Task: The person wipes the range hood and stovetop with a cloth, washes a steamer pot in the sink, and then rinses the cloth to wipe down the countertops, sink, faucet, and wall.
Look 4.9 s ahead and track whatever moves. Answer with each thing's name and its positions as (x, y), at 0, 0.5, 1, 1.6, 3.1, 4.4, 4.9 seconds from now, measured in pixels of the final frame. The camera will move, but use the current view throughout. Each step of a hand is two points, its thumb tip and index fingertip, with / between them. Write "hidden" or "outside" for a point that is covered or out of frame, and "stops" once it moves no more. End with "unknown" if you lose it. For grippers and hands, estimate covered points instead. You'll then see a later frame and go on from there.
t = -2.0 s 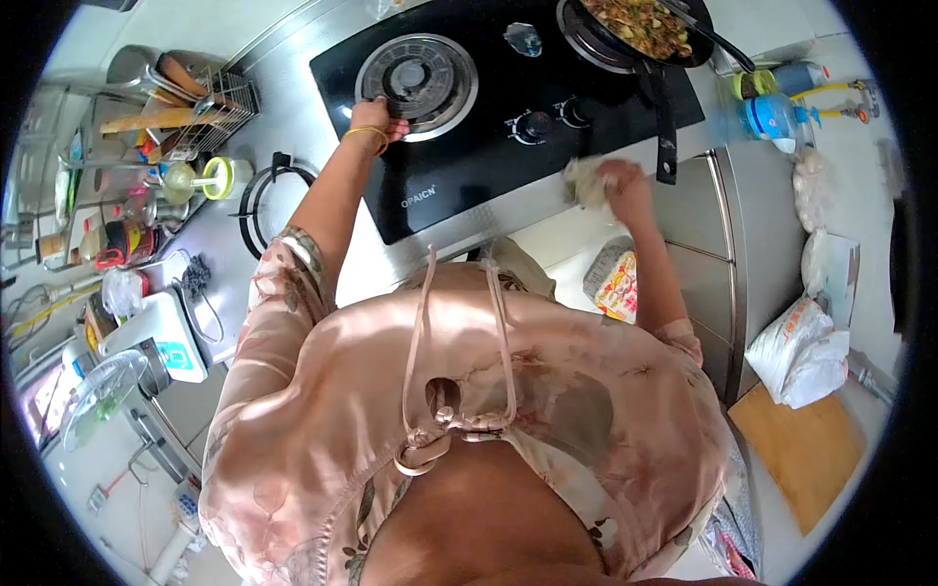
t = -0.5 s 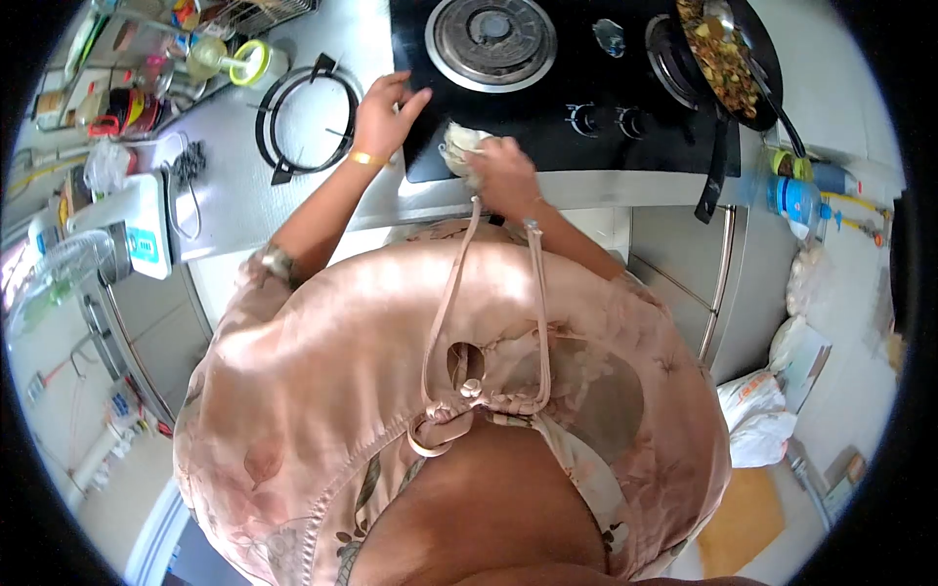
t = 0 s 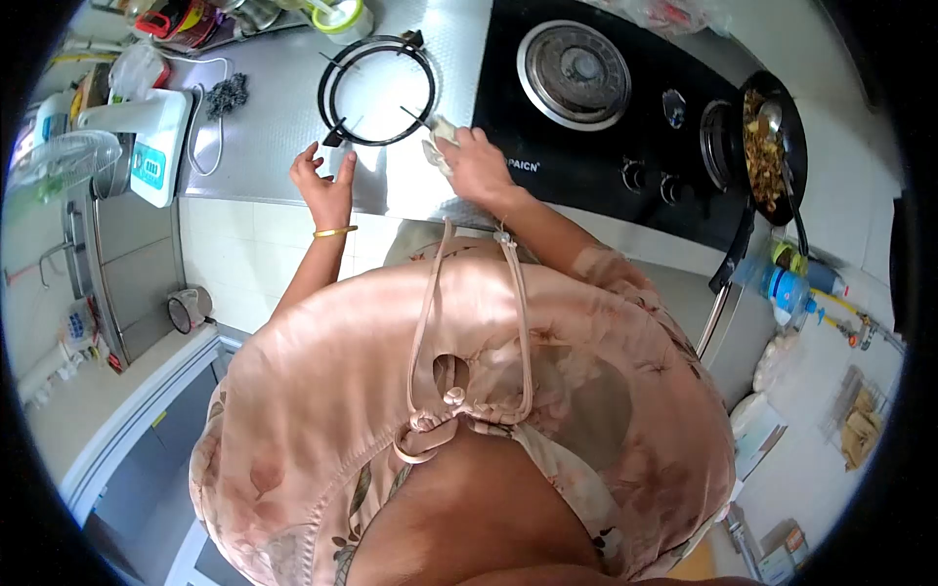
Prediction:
off-white cleaning cloth: (440, 144) (469, 22) (444, 162) (580, 214) (440, 31) (365, 193) (201, 194)
black ring burner grate: (377, 91) (375, 90) (380, 90) (458, 58) (582, 71) stops
left hand: (353, 156)/(319, 143) (347, 143)/(332, 123) (342, 129)/(338, 126) (406, 85)/(399, 97) (377, 109)/(371, 97) (301, 264)/(294, 254) (245, 291)/(241, 284)
right hand: (460, 163)/(450, 139) (489, 30)/(485, 21) (455, 174)/(457, 161) (577, 251)/(580, 233) (456, 35)/(458, 29) (392, 202)/(377, 184) (221, 210)/(213, 209)

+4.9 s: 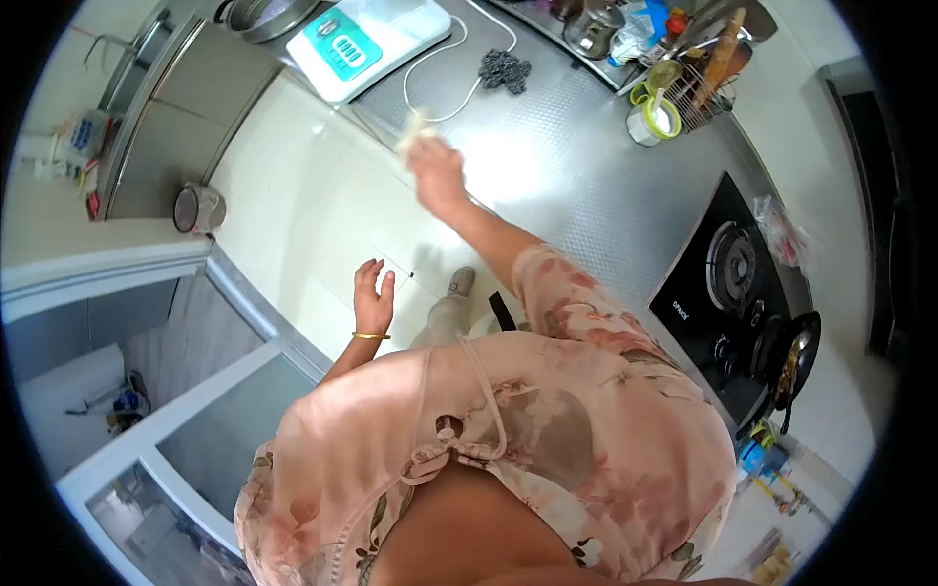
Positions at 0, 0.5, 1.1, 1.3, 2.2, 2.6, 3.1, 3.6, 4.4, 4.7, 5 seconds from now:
off-white cleaning cloth: (416, 135) (628, 249) (654, 179) (599, 245) (717, 400) (718, 400) (745, 441) (751, 433) (779, 386) (716, 462) (712, 437)
left hand: (390, 273)/(383, 261) (531, 204)/(528, 176) (541, 202)/(540, 176) (542, 205)/(540, 178) (534, 205)/(532, 176) (635, 321)/(649, 293) (680, 387)/(699, 365) unknown
right hand: (428, 171)/(418, 162) (612, 277)/(628, 251) (640, 207)/(640, 186) (597, 289)/(597, 267) (705, 382)/(712, 393) (703, 390)/(713, 396) (743, 431)/(745, 434) (741, 433)/(748, 433) (773, 389)/(774, 389) (715, 462)/(715, 460) (726, 444)/(722, 432)

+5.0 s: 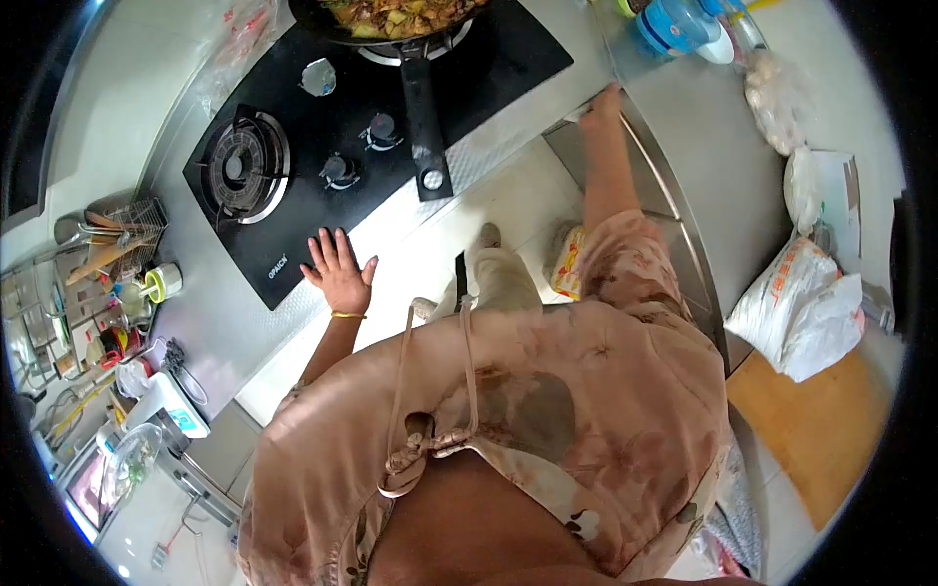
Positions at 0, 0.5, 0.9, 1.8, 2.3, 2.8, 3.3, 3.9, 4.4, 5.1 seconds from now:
off-white cleaning cloth: (586, 111) (473, 216) (370, 235) (224, 369) (295, 283) (223, 362) (214, 373) (227, 375) (210, 419) (202, 442)
steel steamer pot with black handles: (168, 436) (168, 436) (168, 436) (168, 436) (168, 436) (168, 436) (168, 436) (168, 436) (168, 436) (164, 413)
left hand: (375, 258)/(336, 232) (348, 281)/(319, 255) (323, 383)/(300, 374) (337, 409)/(331, 414) (345, 407)/(339, 414) (339, 402)/(333, 406) (376, 435)/(377, 441) (347, 457)/(348, 461) (233, 461)/(233, 460) (174, 423)/(185, 416)
right hand: (609, 85)/(589, 84) (492, 175)/(487, 171) (359, 263)/(363, 236) (238, 370)/(233, 379) (320, 293)/(292, 296) (245, 363)/(225, 368) (236, 375)/(218, 382) (244, 378)/(238, 380) (218, 422)/(213, 423) (200, 443)/(190, 433)

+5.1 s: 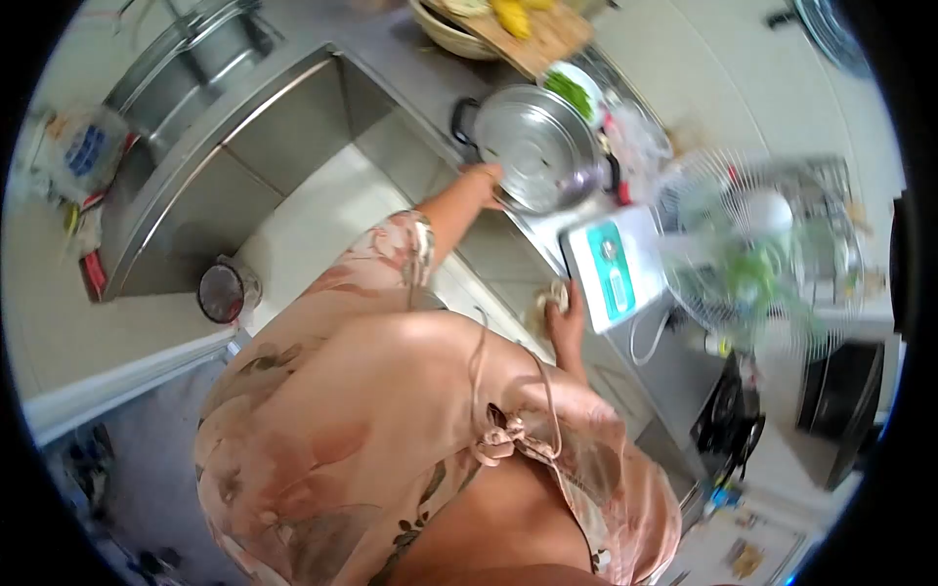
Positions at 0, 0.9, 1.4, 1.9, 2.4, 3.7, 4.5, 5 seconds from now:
off-white cleaning cloth: (551, 303) (234, 29) (197, 13) (196, 14) hidden (162, 71) (157, 58) (153, 49)
steel steamer pot with black handles: (535, 148) (139, 94) (147, 77) (146, 70) (137, 76) (148, 62) (145, 61) (155, 81)
metal faucet lever: hidden (158, 11) (188, 10) stops
left hand: (509, 161)/(487, 173) (147, 138)/(131, 149) (147, 115)/(134, 131) (148, 102)/(136, 122) (135, 113)/(117, 123) (140, 94)/(126, 95) (139, 90)/(142, 91) (141, 89)/(146, 98)
right hand: (554, 302)/(573, 281) (229, 19)/(237, 6) (187, 11)/(199, 2) (189, 14)/(199, 7) (133, 116)/(125, 118) (159, 76)/(160, 69) (160, 68)/(164, 58) (154, 63)/(154, 55)

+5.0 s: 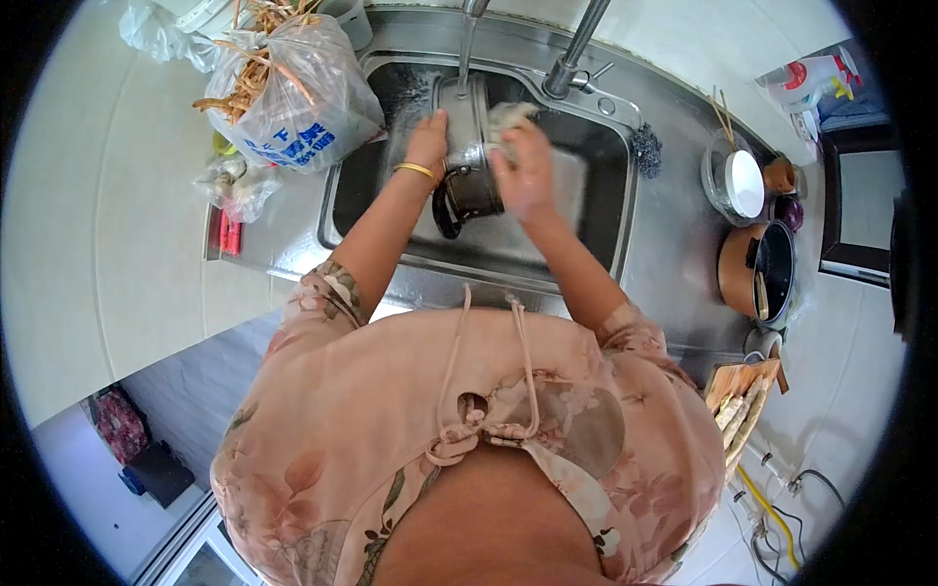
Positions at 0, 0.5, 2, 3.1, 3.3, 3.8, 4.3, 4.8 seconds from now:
off-white cleaning cloth: (509, 123) (465, 120) (457, 88) (502, 112) hidden hidden hidden hidden
steel steamer pot with black handles: (466, 154) (446, 178) (473, 150) (448, 153) (450, 161) (458, 162) (451, 149) (454, 158)
left hand: (439, 111)/(437, 113) (453, 145)/(456, 143) (456, 105)/(462, 114) (447, 127)/(453, 123) (439, 127)/(441, 139) (440, 156)/(446, 165) (429, 111)/(438, 117) (428, 158)/(442, 136)
right hand: (488, 157)/(501, 139) (446, 130)/(440, 109) (468, 77)/(468, 72) (425, 99)/(441, 100) (436, 86)/(446, 85) (447, 90)/(471, 92) (440, 177)/(452, 164) (452, 97)/(460, 92)

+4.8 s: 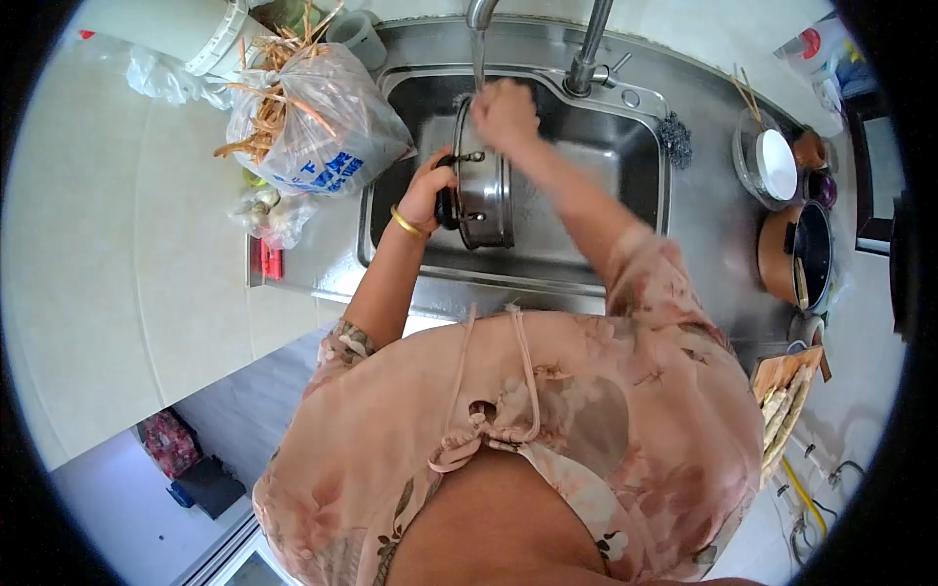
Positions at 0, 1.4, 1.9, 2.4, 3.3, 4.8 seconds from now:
off-white cleaning cloth: hidden (518, 156) (551, 119) (557, 153) (565, 214) hidden
steel steamer pot with black handles: (482, 173) (473, 125) (487, 166) (483, 132) (502, 169) (507, 166)
left hand: (456, 177)/(468, 151) (399, 167)/(419, 118) (407, 209)/(438, 151) (389, 162)/(416, 117) (555, 240)/(538, 183) (447, 171)/(426, 148)
right hand: (473, 110)/(480, 103) (511, 173)/(519, 154) (497, 77)/(501, 83) (554, 151)/(545, 157) (536, 167)/(576, 159) (452, 155)/(448, 136)

